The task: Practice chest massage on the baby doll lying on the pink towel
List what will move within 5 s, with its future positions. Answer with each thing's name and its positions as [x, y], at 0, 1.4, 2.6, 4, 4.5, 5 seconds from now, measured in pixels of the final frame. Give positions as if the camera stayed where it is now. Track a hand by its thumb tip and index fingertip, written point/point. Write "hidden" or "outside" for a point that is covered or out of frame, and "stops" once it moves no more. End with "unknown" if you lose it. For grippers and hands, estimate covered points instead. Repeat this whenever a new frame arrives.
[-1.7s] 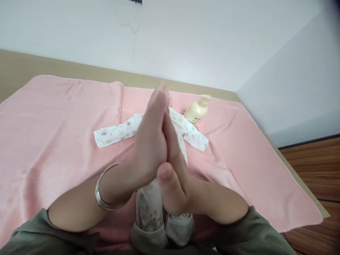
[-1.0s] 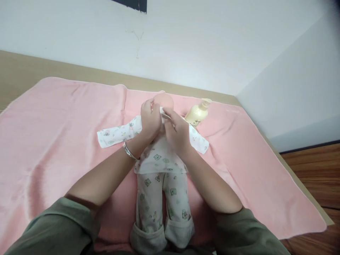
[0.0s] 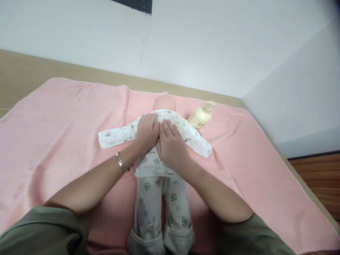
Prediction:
left hand: [156, 122]/[159, 117] [162, 127]/[165, 130] [165, 127]/[165, 124] [161, 123]/[159, 119] [161, 123]/[160, 120] [165, 129]/[165, 121]
right hand: [159, 136]/[160, 122] [167, 127]/[169, 120] [169, 123]/[170, 116] stops

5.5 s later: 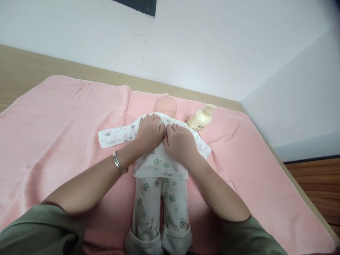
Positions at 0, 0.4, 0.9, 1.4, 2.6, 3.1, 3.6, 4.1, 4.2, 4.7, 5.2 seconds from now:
left hand: [160, 124]/[160, 127] [167, 130]/[167, 130] [163, 128]/[162, 129] unknown
right hand: [166, 135]/[166, 130] [171, 124]/[168, 123] [169, 128]/[168, 129] [167, 130]/[167, 134] [170, 128]/[169, 119] [171, 127]/[170, 119] [170, 127]/[170, 119] [170, 127]/[170, 118] [170, 126]/[171, 117] [168, 131]/[168, 131] [169, 129]/[170, 133]

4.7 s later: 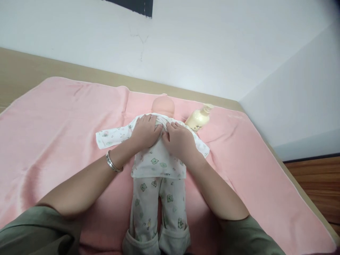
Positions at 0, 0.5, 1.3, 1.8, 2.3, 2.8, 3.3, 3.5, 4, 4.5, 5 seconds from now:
left hand: [159, 125]/[158, 125] [157, 124]/[161, 127] [160, 126]/[161, 127] [163, 135]/[165, 125] [158, 124]/[158, 118] [158, 124]/[158, 118] [158, 125]/[158, 118] [158, 124]/[157, 119] [161, 132]/[162, 123] [162, 128]/[161, 120] [160, 127]/[159, 119]
right hand: [166, 131]/[166, 131] [167, 129]/[168, 133] [166, 130]/[167, 132] [167, 126]/[171, 118] [163, 130]/[165, 119] [165, 127]/[168, 116] [165, 127]/[168, 116] [165, 127]/[169, 116] [165, 129]/[168, 118] [167, 127]/[170, 119] [167, 132]/[168, 136]

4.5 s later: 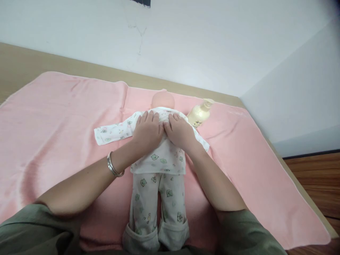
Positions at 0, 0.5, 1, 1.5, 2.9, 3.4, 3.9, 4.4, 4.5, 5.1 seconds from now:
left hand: [161, 124]/[160, 116] [159, 123]/[158, 114] [159, 122]/[159, 114] [162, 128]/[161, 119] [156, 120]/[158, 115] [156, 121]/[158, 115] [156, 120]/[159, 116] [155, 119]/[159, 115] [154, 119]/[159, 113] [185, 98]/[188, 92]
right hand: [166, 123]/[169, 115] [166, 128]/[167, 132] [165, 128]/[168, 130] [167, 123]/[169, 113] [163, 128]/[158, 117] [165, 126]/[157, 118] [162, 128]/[156, 117] [166, 136]/[157, 121] [177, 133]/[165, 115] [228, 103]/[225, 80]

